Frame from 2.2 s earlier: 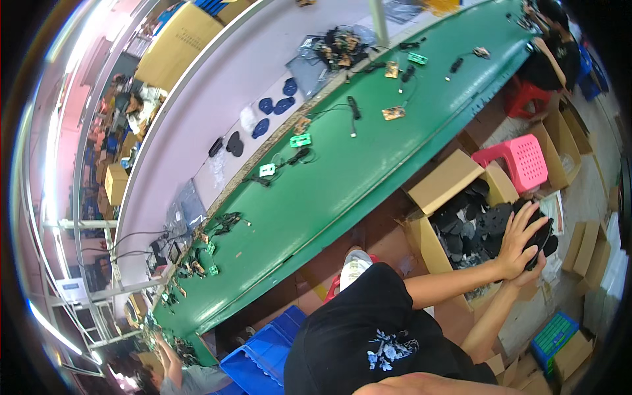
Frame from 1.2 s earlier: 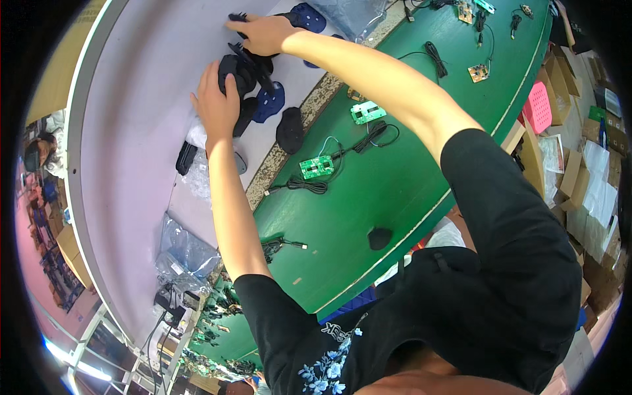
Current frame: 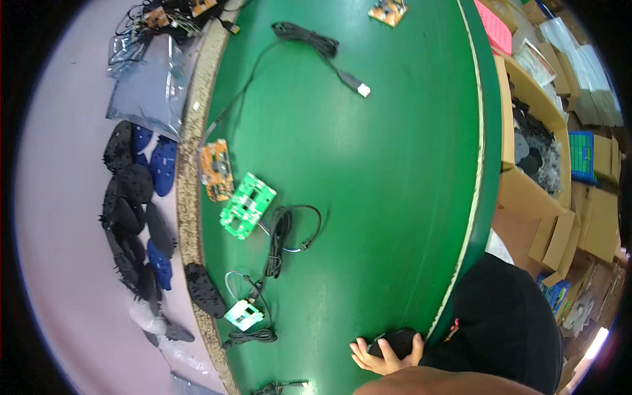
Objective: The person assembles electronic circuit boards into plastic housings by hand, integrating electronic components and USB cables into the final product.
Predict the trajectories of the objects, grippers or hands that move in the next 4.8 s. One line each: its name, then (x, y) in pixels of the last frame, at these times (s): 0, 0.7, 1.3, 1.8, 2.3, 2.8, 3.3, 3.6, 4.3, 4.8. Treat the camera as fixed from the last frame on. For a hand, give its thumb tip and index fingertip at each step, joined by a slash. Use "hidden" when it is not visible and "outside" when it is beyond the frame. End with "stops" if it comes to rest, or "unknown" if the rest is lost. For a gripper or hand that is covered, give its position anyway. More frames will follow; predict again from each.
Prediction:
black plastic mouse base: (395, 344) (414, 364) (384, 292) (429, 288) (402, 359) (373, 386) (371, 383) (372, 385) (377, 380) (379, 378)
bunch of circuit boards with USB cables: outside outside outside (315, 12) (281, 136) (286, 112) (296, 184) (287, 221) (370, 127) (226, 203)
left hand: (420, 332)/(383, 336) (394, 314)/(358, 312) (370, 292)/(358, 279) (411, 268)/(370, 255) (397, 311)/(369, 304) (383, 348)/(352, 352) (383, 347)/(352, 350) (383, 344)/(351, 346) (385, 344)/(357, 347) (382, 344)/(356, 346)
right hand: (418, 316)/(418, 313) (423, 274)/(418, 264) outside (306, 3)/outside (334, 175)/(300, 91) (229, 34)/(248, 13) (255, 241)/(212, 143) (282, 320)/(213, 270) (354, 146)/(317, 86) (235, 206)/(205, 161)

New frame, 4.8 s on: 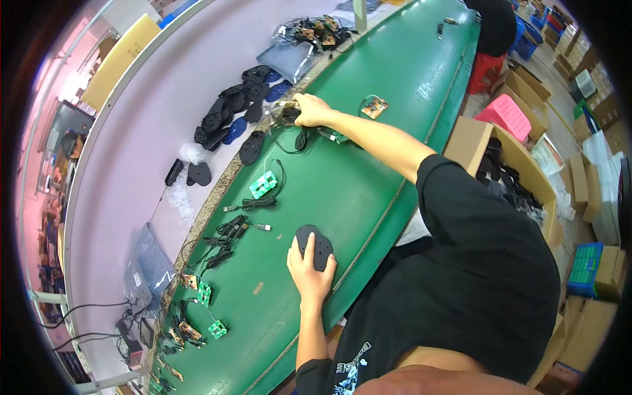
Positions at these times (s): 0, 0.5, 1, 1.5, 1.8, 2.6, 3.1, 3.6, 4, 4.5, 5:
black plastic mouse base: (315, 247) (316, 248) (318, 247) (325, 254) (328, 252) (311, 245) (277, 274) (251, 351) stops
black plastic mouse base: (252, 147) (252, 147) (252, 147) (252, 147) (252, 147) (263, 166) (290, 213) (298, 269) (304, 273) (300, 263) (307, 257)
bunch of circuit boards with USB cables: (294, 118) (359, 138) (348, 71) (336, 25) (324, 35) (244, 89) (244, 89) (244, 89) (244, 89) (244, 89) hidden
small clear plastic lens: hidden hidden hidden hidden hidden hidden hidden hidden (191, 206) (196, 227) (307, 254)
left hand: (329, 257)/(311, 234) (331, 260)/(314, 236) (333, 259)/(316, 236) (341, 265)/(323, 243) (343, 263)/(325, 240) (310, 271)/(305, 258) (284, 277)/(272, 264) (280, 312)/(260, 295) (316, 286)/(289, 268) (311, 276)/(284, 258) (317, 269)/(292, 247)
right hand: (296, 124)/(295, 99) (368, 165)/(366, 138) (349, 77)/(349, 66) outside (312, 25)/(313, 12) (273, 149)/(268, 143) (299, 189)/(290, 187) (213, 220)/(207, 223) (196, 208)/(195, 205) (207, 220)/(204, 217) (319, 251)/(316, 247)

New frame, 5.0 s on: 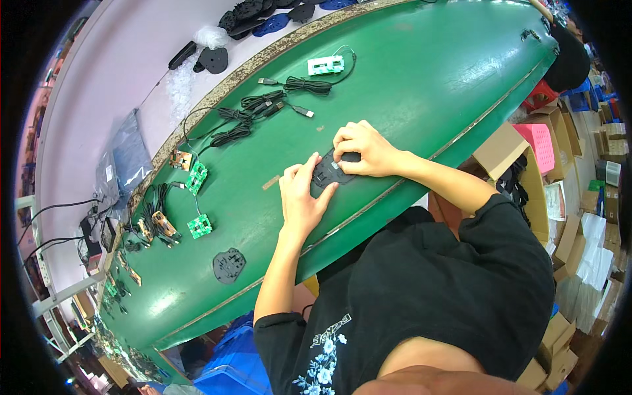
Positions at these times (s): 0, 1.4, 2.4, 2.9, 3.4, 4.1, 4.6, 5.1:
black plastic mouse base: (334, 169) (350, 171) (350, 171) (350, 171) (350, 171) (350, 171) (349, 173) (345, 172)
green circuit board with USB cable: (325, 65) hidden (335, 135) (342, 141) (348, 143) (327, 146) (348, 158) (341, 168)
small clear plastic lens: (336, 165) (348, 163) (348, 163) (348, 163) (348, 163) (348, 163) hidden hidden
left hand: (334, 186)/(316, 153) (100, 81)/(114, 53) (315, 172)/(313, 167) (317, 186)/(322, 175) (328, 190)/(323, 172) (328, 175)/(330, 161) (325, 184)/(327, 162) (327, 182)/(330, 161)

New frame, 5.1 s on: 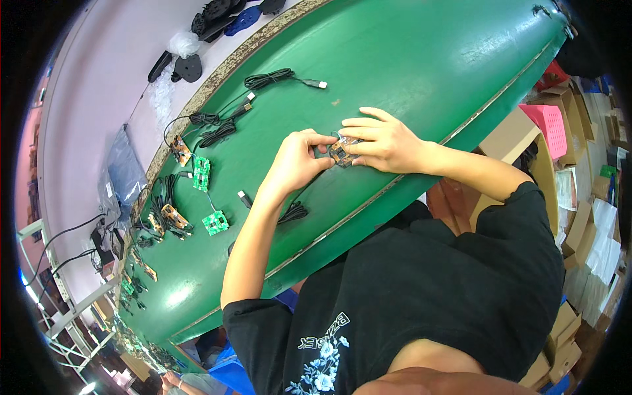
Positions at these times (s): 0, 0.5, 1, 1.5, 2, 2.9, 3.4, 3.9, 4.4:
black plastic mouse base: (231, 250) (231, 250) (231, 250) (231, 250) (289, 232) (296, 205) (283, 210) stops
black plastic mouse base: (348, 153) (366, 149) (366, 145) (339, 164) (470, 92) stops
green circuit board with USB cable: (344, 150) (354, 144) (353, 146) (338, 158) (469, 87) stops
green circuit board with USB cable: (215, 223) (215, 223) (215, 223) (215, 223) (215, 223) (215, 223) (215, 223) (224, 223) (194, 277)
small clear plastic lens: hidden hidden hidden hidden hidden (342, 87) (295, 197) stops
left hand: (331, 163)/(334, 142) (351, 163)/(338, 145) (352, 166)/(339, 143) (345, 175)/(324, 146) (314, 232)/(288, 212) (316, 211)/(287, 175) (313, 208)/(275, 181) (244, 220)/(222, 200) (201, 293)/(180, 251)
right hand: (357, 162)/(347, 149) (370, 143)/(354, 128) (361, 140)/(358, 131) (347, 159)/(328, 142) (246, 91)/(238, 87) (346, 87)/(339, 82) (310, 193)/(305, 190) (310, 194)/(305, 190) (310, 191)/(303, 185)

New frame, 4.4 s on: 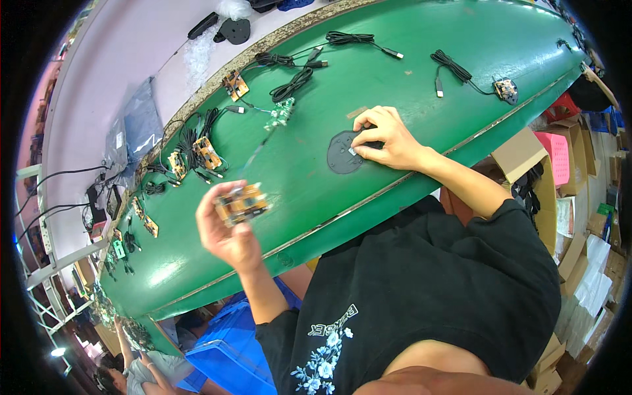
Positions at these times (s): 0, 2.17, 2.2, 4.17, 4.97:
black plastic mouse base: (347, 152) (347, 152) (347, 152) hidden (376, 181)
green circuit board with USB cable: (242, 204) (371, 191) (374, 193) (358, 203) (387, 238)
small clear plastic lens: (353, 151) (367, 146) (367, 146) hidden hidden
left hand: (244, 228)/(216, 183) (319, 215)/(324, 210) (321, 214)/(326, 209) (339, 181)/(332, 150) (363, 191)/(357, 155)
right hand: (362, 152)/(357, 145) (371, 212)/(349, 201) (373, 213)/(353, 203) (354, 216)/(341, 189) (382, 175)/(374, 173)

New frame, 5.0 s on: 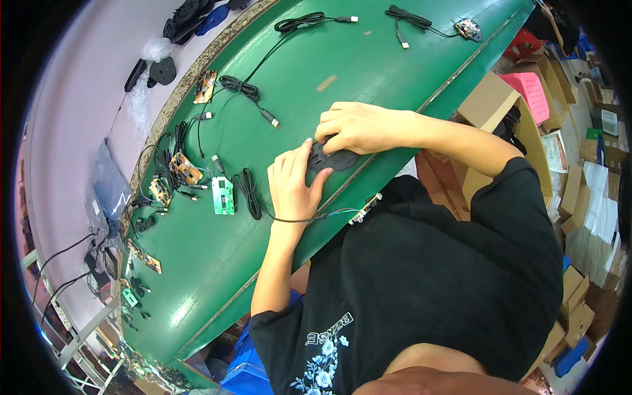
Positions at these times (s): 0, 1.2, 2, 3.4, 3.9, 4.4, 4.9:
green circuit board with USB cable: (365, 208) (365, 208) (341, 229) (314, 120) (315, 124) (317, 131) (309, 143)
left hand: (328, 171)/(309, 139) (330, 172)/(310, 143) (321, 167)/(303, 133) (303, 169)/(301, 161) (300, 184)/(303, 162) (310, 167)/(309, 159) (313, 169)/(318, 157)
right hand: (339, 150)/(331, 150) (340, 152)/(339, 145) (350, 224)/(344, 222) (299, 138)/(300, 132) (304, 140)/(304, 129) (307, 140)/(307, 126) (311, 136)/(308, 133)

